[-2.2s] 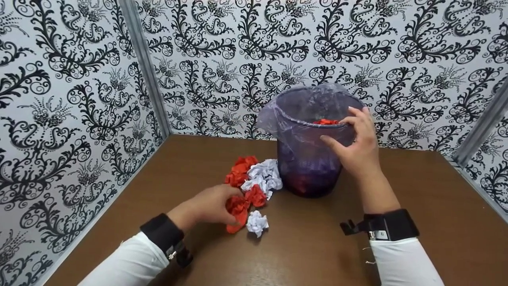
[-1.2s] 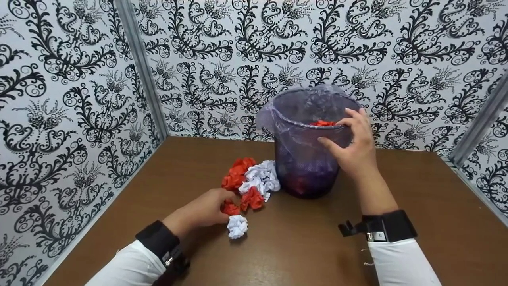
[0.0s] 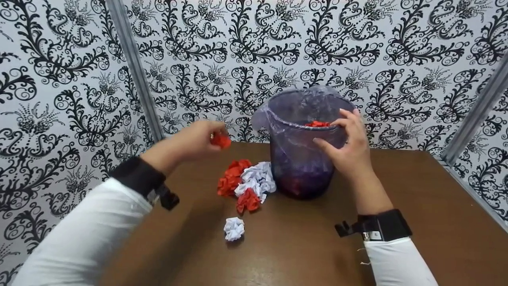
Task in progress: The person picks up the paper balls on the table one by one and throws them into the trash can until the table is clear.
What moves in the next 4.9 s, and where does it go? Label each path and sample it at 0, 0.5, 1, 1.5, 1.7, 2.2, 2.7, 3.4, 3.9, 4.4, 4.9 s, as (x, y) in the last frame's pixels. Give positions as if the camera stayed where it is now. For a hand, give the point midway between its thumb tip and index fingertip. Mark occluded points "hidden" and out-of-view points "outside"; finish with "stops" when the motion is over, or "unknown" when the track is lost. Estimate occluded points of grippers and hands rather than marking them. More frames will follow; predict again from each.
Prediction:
red crumpled paper ball: (221, 141) (237, 100) (265, 76) (295, 88) (299, 97) (302, 112) hidden hidden hidden hidden hidden
left hand: (224, 150) (239, 108) (270, 85) (298, 95) (302, 103) (303, 106) (297, 94) (263, 128) (252, 188) (243, 227) (240, 233)

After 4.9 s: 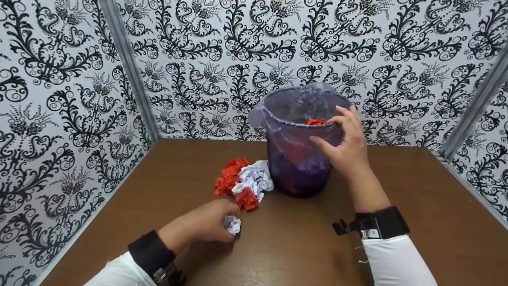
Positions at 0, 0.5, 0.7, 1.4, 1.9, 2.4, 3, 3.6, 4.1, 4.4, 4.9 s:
small white crumpled paper ball: (232, 225) (234, 219) (234, 210) (239, 167) (246, 123) (261, 82) (286, 83) (294, 96) hidden hidden hidden
left hand: (237, 232) (239, 226) (238, 217) (245, 178) (255, 132) (272, 88) (294, 88) (299, 101) (299, 96) (287, 92) (248, 108)

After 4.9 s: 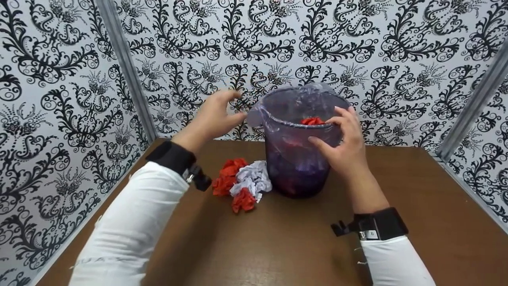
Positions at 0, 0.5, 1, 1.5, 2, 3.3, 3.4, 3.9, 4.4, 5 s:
red crumpled paper ball: (223, 184) (223, 184) (226, 184) (227, 182) (227, 182) (210, 152) (210, 143) (229, 98) (266, 78) (295, 90)
left hand: (247, 108) (234, 153) (233, 178) (229, 185) (226, 188) (214, 158) (215, 150) (232, 104) (268, 82) (297, 93)

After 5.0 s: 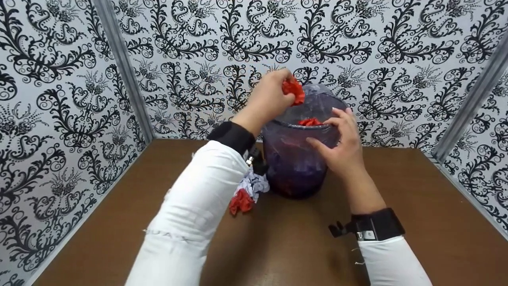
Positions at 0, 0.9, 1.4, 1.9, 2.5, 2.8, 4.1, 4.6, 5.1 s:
red crumpled paper ball: (293, 91) (286, 121) hidden hidden hidden hidden hidden hidden hidden
red crumpled paper ball: (240, 203) (240, 203) (240, 203) (240, 203) (245, 200) (246, 202) (243, 202) (237, 176) (241, 133)
left hand: (295, 94) (289, 98) (274, 105) (250, 159) (251, 200) (249, 206) (241, 209) (241, 186) (245, 141)

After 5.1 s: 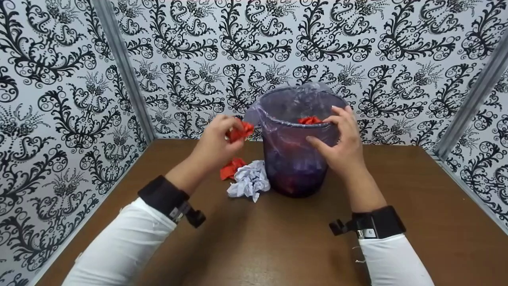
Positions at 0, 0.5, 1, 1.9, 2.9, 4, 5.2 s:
red crumpled paper ball: (240, 132) (267, 97) (287, 88) (287, 119) hidden hidden hidden
white crumpled paper ball: (243, 189) (243, 189) (243, 189) (243, 189) (243, 189) (247, 190) (245, 175)
left hand: (244, 141) (272, 105) (290, 97) (292, 99) (246, 142) (245, 193) (243, 180)

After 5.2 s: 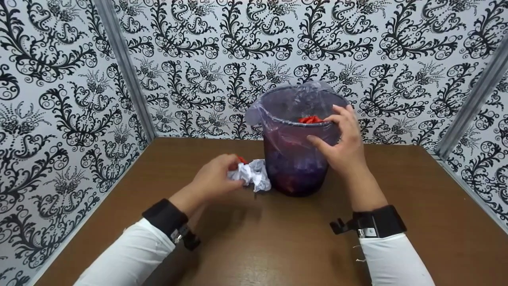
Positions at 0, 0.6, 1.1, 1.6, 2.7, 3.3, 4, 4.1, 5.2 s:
white crumpled paper ball: (245, 174) (255, 114) (290, 97) (298, 97) hidden hidden hidden hidden hidden
left hand: (244, 178) (255, 119) (290, 100) (296, 102) (258, 94) (228, 132) (242, 167) (241, 169) (232, 176)

